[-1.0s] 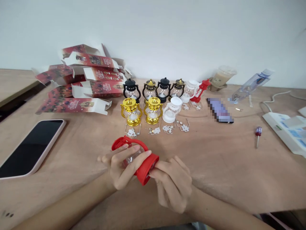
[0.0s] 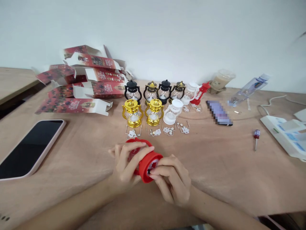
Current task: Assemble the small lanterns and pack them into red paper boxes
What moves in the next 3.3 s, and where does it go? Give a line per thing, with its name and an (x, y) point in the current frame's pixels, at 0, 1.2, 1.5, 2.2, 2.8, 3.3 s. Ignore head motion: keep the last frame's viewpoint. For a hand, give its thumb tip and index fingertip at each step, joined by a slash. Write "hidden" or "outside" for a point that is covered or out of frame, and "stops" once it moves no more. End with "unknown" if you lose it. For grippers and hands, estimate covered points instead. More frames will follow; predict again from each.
red mini lantern: (142, 160) (144, 150) (148, 156) (150, 162) (157, 162) (154, 165)
left hand: (151, 166)/(151, 147) (147, 154)/(146, 141) (150, 162)/(149, 147) (151, 173)/(153, 154) (151, 173)/(158, 155) (148, 162)/(159, 150)
right hand: (158, 173)/(152, 175) (158, 167)/(154, 161) (160, 173)/(163, 159) (152, 180)/(157, 161) (154, 177)/(169, 150) (170, 165)/(162, 153)

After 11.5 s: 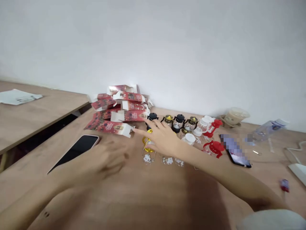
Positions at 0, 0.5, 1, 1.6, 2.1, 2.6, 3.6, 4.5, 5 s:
gold mini lantern: (149, 139) (160, 150) (168, 197) (179, 181) (175, 180) (175, 180) (174, 184) (179, 181) (177, 180)
white battery cover: (147, 158) (147, 158) (147, 158) (148, 157) (142, 151) (142, 150) hidden hidden hidden
right hand: (146, 144)/(137, 130) (165, 156)/(170, 151) (159, 207)/(164, 177) (167, 189)/(176, 170) (164, 189)/(172, 171) (165, 191)/(171, 173) (165, 190)/(172, 173) (167, 189)/(175, 171) (167, 188)/(175, 171)

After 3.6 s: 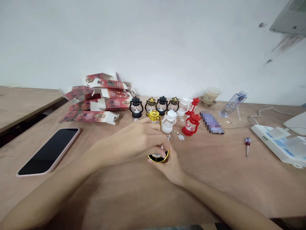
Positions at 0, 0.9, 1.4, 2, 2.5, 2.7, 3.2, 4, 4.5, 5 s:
left hand: (168, 148)/(166, 154) (158, 145)/(158, 144) (138, 138)/(139, 140) (139, 140)/(139, 139) (141, 133)/(138, 136) (150, 127)/(145, 130) (159, 145)/(155, 149) (152, 152)/(151, 154) (158, 152)/(151, 154) (134, 128)/(134, 133)

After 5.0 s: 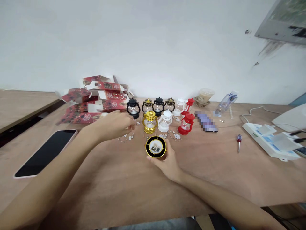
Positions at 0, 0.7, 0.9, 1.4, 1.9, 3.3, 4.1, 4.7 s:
left hand: (131, 127)/(132, 133) (130, 133)/(131, 136) (139, 125)/(138, 127) (156, 146)/(152, 147) (155, 148)/(149, 150) (132, 124)/(134, 122) (126, 139)/(128, 137) (122, 129)/(124, 132)

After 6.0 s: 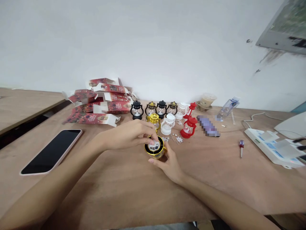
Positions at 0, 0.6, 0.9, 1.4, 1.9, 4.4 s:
left hand: (156, 143)/(158, 146) (156, 142)/(160, 145) (156, 144)/(158, 146) (154, 144)/(156, 149) (156, 146)/(157, 149) (161, 147)/(164, 150)

